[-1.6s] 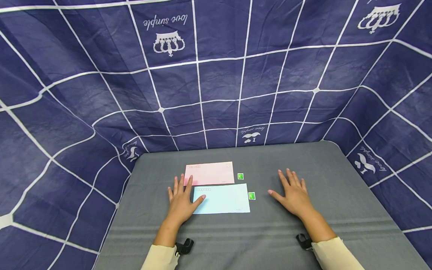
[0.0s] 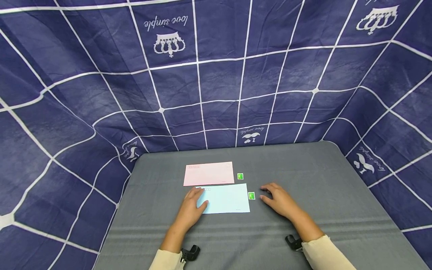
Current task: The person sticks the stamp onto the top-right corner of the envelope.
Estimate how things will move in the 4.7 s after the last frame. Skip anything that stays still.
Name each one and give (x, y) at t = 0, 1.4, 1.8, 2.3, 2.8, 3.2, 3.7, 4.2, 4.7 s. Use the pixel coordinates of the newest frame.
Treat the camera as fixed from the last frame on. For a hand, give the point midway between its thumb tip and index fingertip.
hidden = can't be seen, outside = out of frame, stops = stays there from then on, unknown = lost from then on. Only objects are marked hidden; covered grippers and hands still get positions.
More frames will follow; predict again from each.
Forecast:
left hand: (202, 198) (209, 203) (210, 204) unknown
right hand: (260, 194) (254, 197) (253, 197) (254, 197) (255, 196) (255, 195) (255, 194) (253, 192) (251, 191)

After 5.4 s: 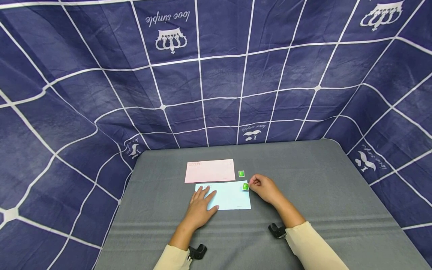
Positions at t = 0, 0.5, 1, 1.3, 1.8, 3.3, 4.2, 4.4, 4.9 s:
right hand: (248, 187) (245, 186) (243, 187) stops

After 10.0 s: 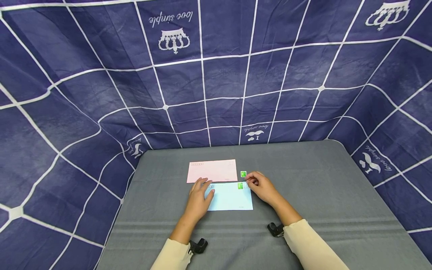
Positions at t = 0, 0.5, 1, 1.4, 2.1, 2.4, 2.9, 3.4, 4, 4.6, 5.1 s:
left hand: (210, 188) (209, 181) (204, 178) stops
right hand: (244, 182) (247, 177) (248, 175) (247, 175) (246, 174) (245, 174) (245, 175) (247, 174) (247, 173) stops

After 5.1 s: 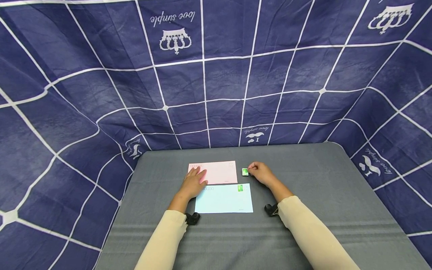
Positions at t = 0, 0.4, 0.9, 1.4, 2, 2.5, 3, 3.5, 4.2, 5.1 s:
green postage stamp: (245, 172) (243, 170) (240, 168) (238, 166) (234, 166) (232, 166) (230, 165) (228, 165) stops
right hand: (247, 171) (246, 170) (243, 167) (240, 166) (236, 166) (233, 165) (232, 165) stops

